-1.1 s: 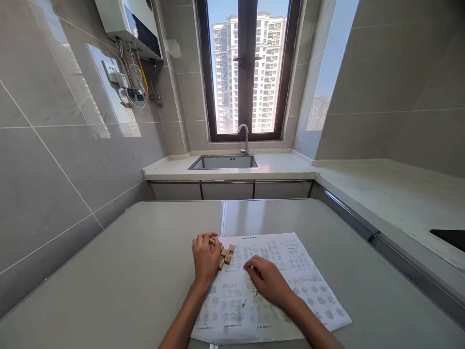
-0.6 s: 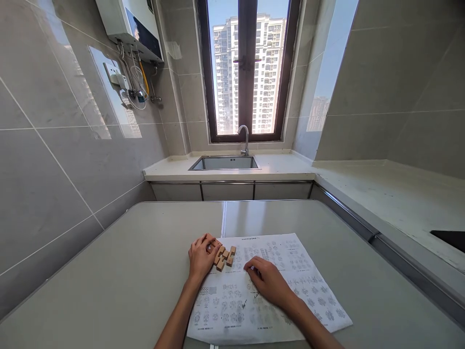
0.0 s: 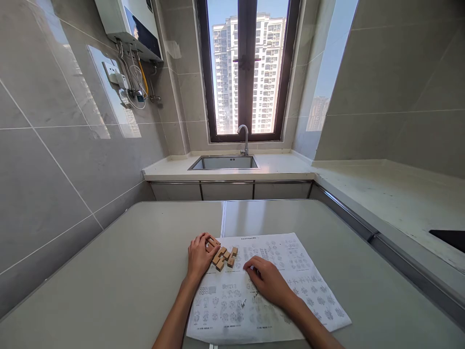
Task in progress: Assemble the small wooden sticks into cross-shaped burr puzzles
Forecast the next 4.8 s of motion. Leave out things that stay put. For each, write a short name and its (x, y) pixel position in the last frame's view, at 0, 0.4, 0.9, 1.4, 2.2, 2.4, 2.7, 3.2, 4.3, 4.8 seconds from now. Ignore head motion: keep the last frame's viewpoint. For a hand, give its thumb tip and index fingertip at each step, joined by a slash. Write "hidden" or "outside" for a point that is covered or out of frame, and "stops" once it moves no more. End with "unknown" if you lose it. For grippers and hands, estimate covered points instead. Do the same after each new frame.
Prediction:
dark wooden slat with side notch: hidden hidden hidden hidden (246, 275) (247, 276) hidden hidden (240, 255) (241, 258)
dark slotted wooden slat: hidden hidden hidden hidden (264, 269) (263, 272) (268, 260) (266, 260) (263, 267) (259, 271)
dark slotted wooden slat: hidden hidden hidden hidden (256, 276) (256, 276) (269, 266) (267, 267) (261, 272) (258, 276)
left hand: (216, 245)/(212, 237) (217, 245)/(211, 236) (218, 244)/(210, 236) (216, 244)/(208, 234) (269, 292)/(260, 248) (270, 294)/(258, 245) (264, 280)/(252, 242) (247, 255)/(242, 243) (237, 244)/(247, 252) (243, 247)/(245, 254)
right hand: (250, 268)/(244, 272) (250, 269)/(244, 272) (250, 268)/(244, 273) (250, 269)/(244, 272) (255, 256)/(247, 257) (252, 259)/(247, 261) (261, 249)/(261, 247) (261, 247)/(261, 247) (258, 248)/(253, 258) (253, 254)/(250, 259)

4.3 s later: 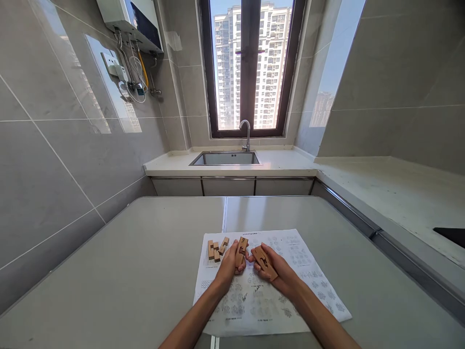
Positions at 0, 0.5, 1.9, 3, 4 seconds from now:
dark wooden slat with side notch: (241, 250) (243, 252) (256, 257) (252, 247) (253, 244)
dark slotted wooden slat: (264, 262) (260, 266) (264, 251) (257, 241) (249, 245)
dark slotted wooden slat: (262, 267) (259, 271) (258, 276) stops
left hand: (239, 238)/(248, 247) (244, 242)/(247, 248) (257, 256)/(256, 262) (251, 248)/(255, 250) (251, 249)/(252, 259)
right hand: (260, 243)/(255, 252) (255, 248)/(251, 253) (270, 239)/(253, 238) (263, 244)/(257, 235) (254, 250)/(248, 255)

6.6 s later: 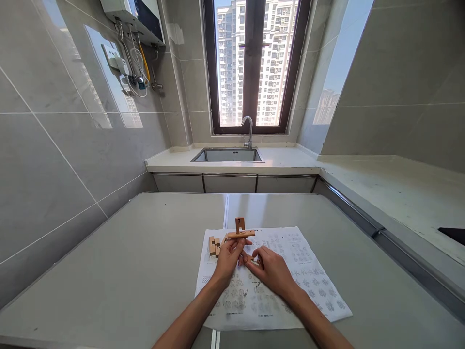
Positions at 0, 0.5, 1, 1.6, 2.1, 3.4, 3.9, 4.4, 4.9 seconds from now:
dark wooden slat with side notch: (240, 232) (239, 230) (245, 233) (247, 235) (246, 235) (254, 249) (256, 248) (269, 231) (293, 233)
dark slotted wooden slat: (241, 235) (240, 233) (246, 235) (247, 238) (245, 239) (257, 251) (258, 250) (269, 230) (293, 232)
dark slotted wooden slat: (249, 260) (266, 242) (267, 238) (260, 236) (257, 239) (255, 255) (256, 254) (270, 228) (292, 234)
left hand: (245, 239)/(250, 242) (245, 238)/(249, 239) (249, 240)/(253, 247) (251, 243)/(255, 250) (250, 244)/(255, 250) (263, 261)/(263, 279) (264, 262)/(259, 277) (259, 252)/(264, 257) (261, 256)/(264, 263)
right hand: (249, 261)/(254, 261) (266, 238)/(268, 245) (274, 233)/(272, 238) (267, 237)/(263, 233) (266, 239)/(260, 236) (260, 250)/(260, 248) (263, 249)/(261, 248) (274, 239)/(275, 237) (287, 233)/(288, 236)

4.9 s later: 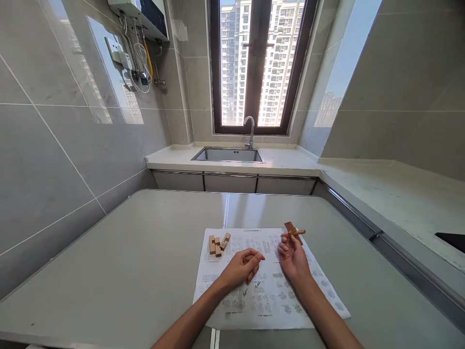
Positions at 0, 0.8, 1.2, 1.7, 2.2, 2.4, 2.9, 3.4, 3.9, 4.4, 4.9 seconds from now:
left hand: (262, 255)/(264, 262) (262, 255)/(257, 264) (261, 256)/(256, 263) (259, 256)/(255, 263) (258, 256)/(255, 263) (258, 256)/(255, 263) (259, 256)/(254, 263) (255, 253)/(254, 258) (225, 243)/(222, 232) (226, 244)/(229, 236) (230, 246)/(234, 235)
right hand: (287, 234)/(288, 237) (255, 249)/(255, 260) (254, 250)/(254, 260) (254, 250)/(255, 262) (255, 250)/(255, 261) (255, 250)/(255, 262) (255, 251)/(255, 261) stops

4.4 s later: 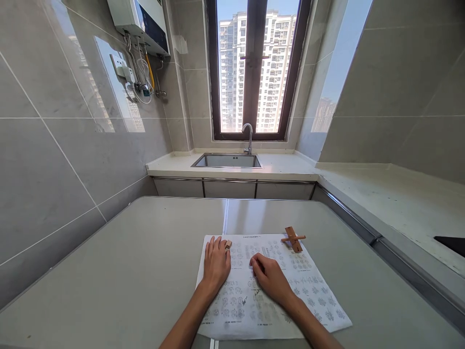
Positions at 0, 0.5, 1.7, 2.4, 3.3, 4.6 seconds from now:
light notched wooden stick: (227, 245) (232, 247) (246, 256) (246, 261) (268, 257) (255, 251)
left hand: (226, 251)/(228, 243) (230, 253)/(234, 242) (242, 271)/(242, 243) (238, 274)/(240, 243) (250, 268)/(248, 240) (248, 259)/(244, 237)
right hand: (253, 260)/(253, 271) (252, 261)/(253, 272) (252, 262)/(249, 262) (251, 271)/(246, 252) (267, 240)/(261, 255) (260, 250)/(253, 242)

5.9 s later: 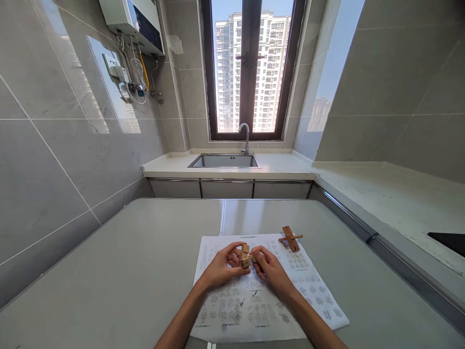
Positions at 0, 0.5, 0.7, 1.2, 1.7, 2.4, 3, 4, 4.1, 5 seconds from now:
light notched wooden stick: (243, 256) (241, 257) (242, 256) (242, 256) (243, 255) (241, 260) (240, 261) (242, 256) (241, 255) (234, 246)
light notched wooden stick: (246, 256) (245, 257) (246, 256) (245, 256) (246, 255) (244, 260) (243, 261) (243, 250) (242, 249) (234, 239)
light notched wooden stick: (256, 263) (246, 252) (247, 251) (243, 251) (243, 251) (245, 254) (245, 254) (248, 254) (250, 256) (248, 250)
left hand: (250, 273)/(248, 246) (249, 269)/(247, 246) (250, 270)/(247, 247) (250, 266)/(246, 249) (249, 261)/(247, 250) (244, 251)/(248, 247) (242, 248)/(245, 251) (245, 254)/(247, 245) (248, 260)/(246, 243) (242, 252)/(235, 234)
right hand: (255, 249)/(251, 258) (253, 255)/(253, 251) (252, 255)/(253, 250) (251, 256)/(249, 250) (251, 256)/(249, 250) (250, 257)/(244, 247) (248, 259)/(244, 251) (249, 255)/(245, 250) (248, 255)/(246, 249) (251, 254)/(251, 256)

